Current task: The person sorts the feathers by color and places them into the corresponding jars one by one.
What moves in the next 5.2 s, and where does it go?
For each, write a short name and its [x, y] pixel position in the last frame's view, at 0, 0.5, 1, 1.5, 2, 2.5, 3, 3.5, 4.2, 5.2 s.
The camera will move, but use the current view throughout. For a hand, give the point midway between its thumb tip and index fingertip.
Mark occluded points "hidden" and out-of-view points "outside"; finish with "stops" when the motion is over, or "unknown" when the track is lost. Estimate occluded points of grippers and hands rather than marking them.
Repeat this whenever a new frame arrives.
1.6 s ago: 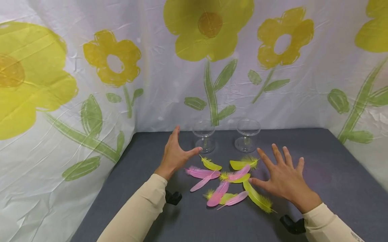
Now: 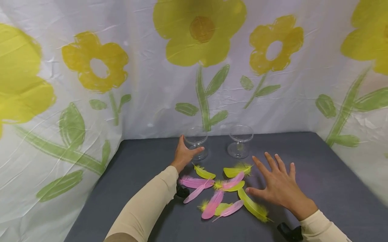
clear plastic jar: [196, 144] [197, 143] [196, 145] [181, 148] [164, 158] [156, 173] [153, 185] [154, 191] hidden [154, 193]
fluffy pink feather: [233, 181] [233, 181] [233, 181] [233, 181] [233, 181] [233, 181] [233, 181] [233, 181] [233, 181] [238, 171]
left hand: [189, 140] [190, 138] [189, 139] [175, 144] [158, 153] [150, 168] [146, 180] [147, 186] unknown

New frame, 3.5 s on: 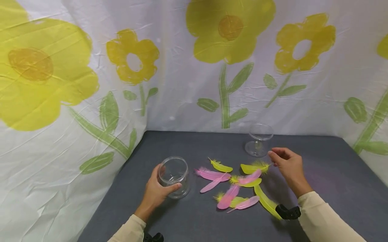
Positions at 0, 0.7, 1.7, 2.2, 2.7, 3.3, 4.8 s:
fluffy pink feather: [250, 178] [250, 178] [255, 167] [251, 154] [227, 144] [196, 154] [182, 182]
right hand: [265, 152] [257, 164] [261, 156] [257, 142] [235, 132] [201, 141] [180, 164]

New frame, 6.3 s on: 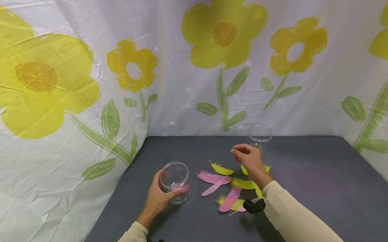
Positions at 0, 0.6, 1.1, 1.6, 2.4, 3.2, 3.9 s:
broad pink feather: [230, 200] [230, 200] [230, 200] [230, 200] [232, 197] [229, 175] [200, 160]
right hand: [228, 149] [236, 165] [238, 175] [236, 180] [238, 178] [237, 155] [213, 139]

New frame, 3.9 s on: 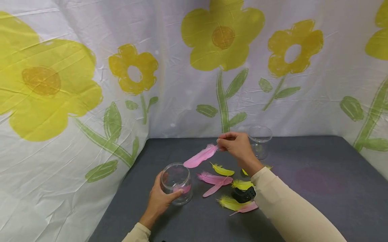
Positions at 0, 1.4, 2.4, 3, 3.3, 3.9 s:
broad pink feather: [201, 157] [179, 181] [181, 193] stops
right hand: [214, 140] [180, 166] [191, 161] [235, 152] [253, 158] [262, 182]

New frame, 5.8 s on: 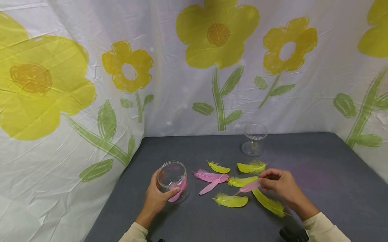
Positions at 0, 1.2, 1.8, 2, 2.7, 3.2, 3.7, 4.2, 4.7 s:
pale pink feather: [249, 187] [203, 152] [177, 158] [174, 162] [170, 173] [178, 179] stops
right hand: [255, 178] [211, 141] [180, 148] [177, 152] [170, 163] [170, 164] [180, 157] [204, 145] [221, 145]

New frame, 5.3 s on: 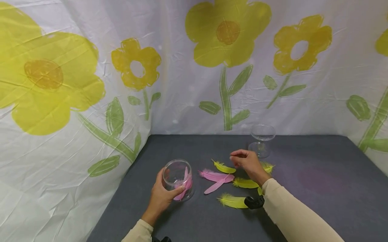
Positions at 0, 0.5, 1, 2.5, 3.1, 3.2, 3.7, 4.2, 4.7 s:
slender pink feather: [215, 186] [215, 186] [215, 186] [223, 179] [200, 159] [195, 158] [182, 165] [175, 175] [181, 183]
right hand: [226, 156] [227, 165] [226, 170] [226, 151] [208, 133] [204, 131] [189, 138] [180, 150] [179, 160]

